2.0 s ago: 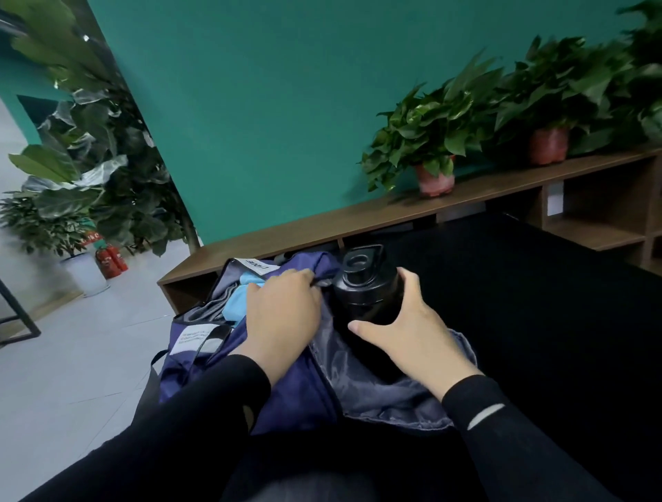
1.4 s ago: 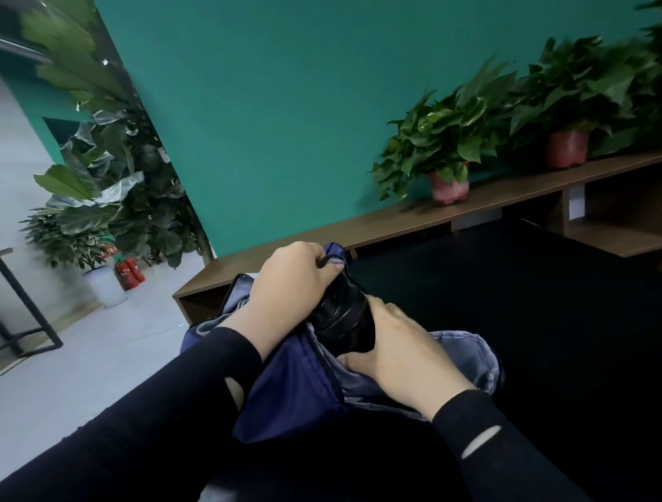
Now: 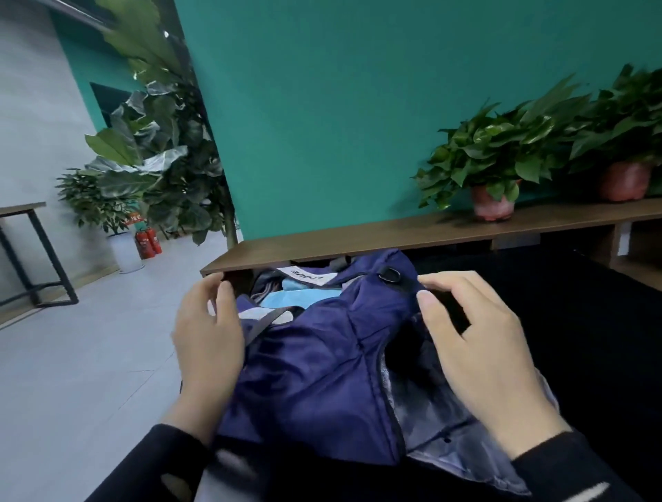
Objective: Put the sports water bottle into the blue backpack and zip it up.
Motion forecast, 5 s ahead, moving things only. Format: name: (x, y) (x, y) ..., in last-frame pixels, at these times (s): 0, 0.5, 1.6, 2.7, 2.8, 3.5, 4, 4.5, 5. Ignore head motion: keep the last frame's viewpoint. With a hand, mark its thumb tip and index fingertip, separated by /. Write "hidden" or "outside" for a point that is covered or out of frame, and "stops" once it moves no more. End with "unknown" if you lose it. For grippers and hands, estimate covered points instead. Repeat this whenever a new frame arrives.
navy blue duffel bag: (316, 362) (318, 372) (329, 394) (329, 373) (330, 372) (350, 362) (347, 365) (338, 363) (319, 383)
left hand: (224, 283)/(228, 274) (250, 367)/(240, 373) (227, 368)/(221, 343) (218, 360)/(229, 353) (221, 352)/(230, 336) (293, 319)/(311, 313) (361, 287)/(351, 275) (346, 342)/(359, 301) (310, 367)/(320, 347)
right hand: (428, 291)/(416, 285) (331, 288)/(355, 310) (234, 361)/(239, 358) (305, 274)/(306, 285) (322, 272)/(320, 281) (379, 246)/(373, 254) (424, 256)/(437, 258) (397, 267)/(435, 273) (453, 304)/(469, 326)

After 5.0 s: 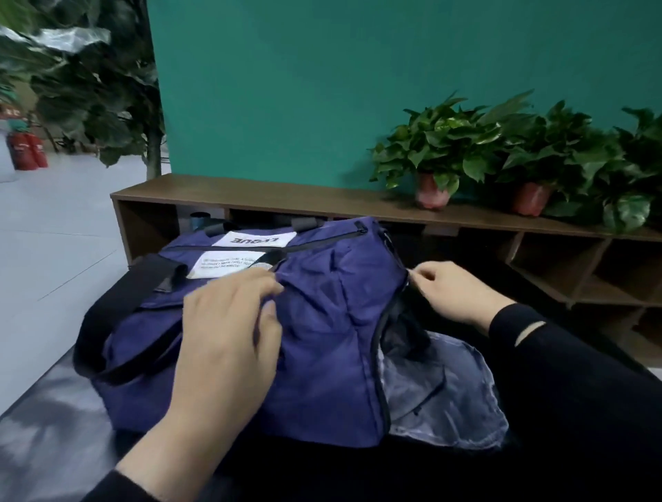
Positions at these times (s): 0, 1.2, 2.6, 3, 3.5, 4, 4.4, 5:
navy blue duffel bag: (264, 326) (289, 324) (285, 307) (292, 302) (299, 314) (302, 331) (311, 330) (303, 320)
left hand: (263, 307)/(277, 288) (331, 341)/(300, 380) (397, 349)/(390, 350) (407, 323)/(392, 322) (403, 300)/(397, 300) (392, 286)/(384, 289) (389, 253)/(370, 253) (391, 275)/(371, 280)
right hand: (400, 270)/(409, 292) (415, 335)/(400, 339) (406, 348)/(413, 358) (405, 344)/(393, 343) (385, 333)/(384, 343) (369, 321)/(381, 331) (388, 307)/(387, 282) (396, 286)/(389, 280)

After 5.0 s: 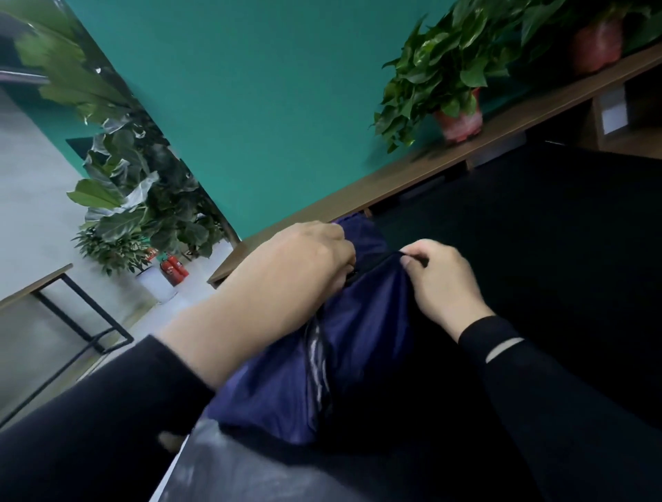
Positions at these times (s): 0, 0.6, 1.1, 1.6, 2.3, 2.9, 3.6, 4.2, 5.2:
navy blue duffel bag: (310, 331) (284, 345) (273, 356) (293, 341) (298, 334) (303, 330) (317, 323) (320, 324) (326, 326)
left hand: (347, 265)/(340, 275) (304, 336)/(301, 345) (324, 449)/(323, 444) (300, 397)/(283, 364) (333, 422)/(349, 410) (254, 369)/(253, 334) (243, 376)/(242, 335) (231, 362)/(224, 344) (263, 383)/(280, 367)
right hand: (403, 258)/(396, 255) (349, 279)/(336, 279) (358, 268)/(332, 262) (303, 400)/(306, 387) (276, 334)/(286, 329) (287, 321)/(288, 311) (311, 317)/(296, 309) (285, 305)/(301, 310) (333, 312)/(328, 312)

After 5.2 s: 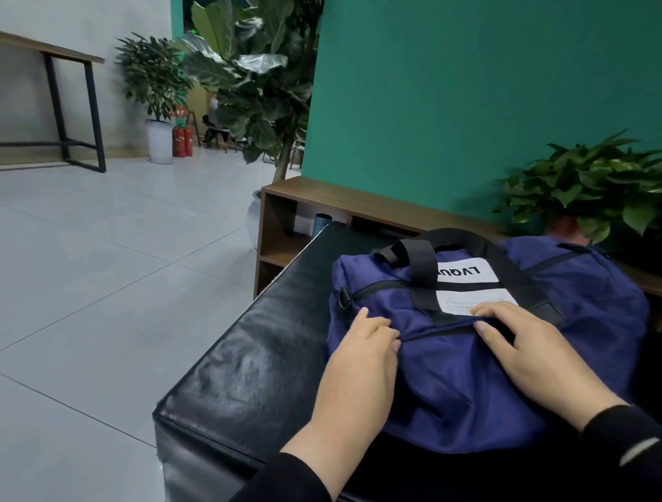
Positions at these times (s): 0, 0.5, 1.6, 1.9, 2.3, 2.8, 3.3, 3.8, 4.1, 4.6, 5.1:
navy blue duffel bag: (481, 336) (508, 349) (520, 351) (574, 372) outside outside outside (647, 409) (647, 402) (593, 374) (584, 368)
left hand: (391, 341)/(397, 335) (389, 353)/(412, 354) (378, 283)/(363, 269) (545, 412)/(527, 374) (494, 342)/(509, 335) (597, 408)/(578, 366) (581, 386)/(563, 383) (585, 397)/(581, 405) (518, 307)/(536, 284) (532, 322)/(495, 325) (509, 293)/(491, 263)
right hand: (479, 326)/(471, 322) (431, 384)/(436, 347) (462, 323)/(483, 354) (625, 403)/(601, 398) (595, 394)/(594, 352) (622, 393)/(607, 358) (624, 403)/(610, 378) (628, 405)/(609, 386) (629, 409)/(604, 381) (607, 392)/(575, 361) (602, 366)/(575, 334)

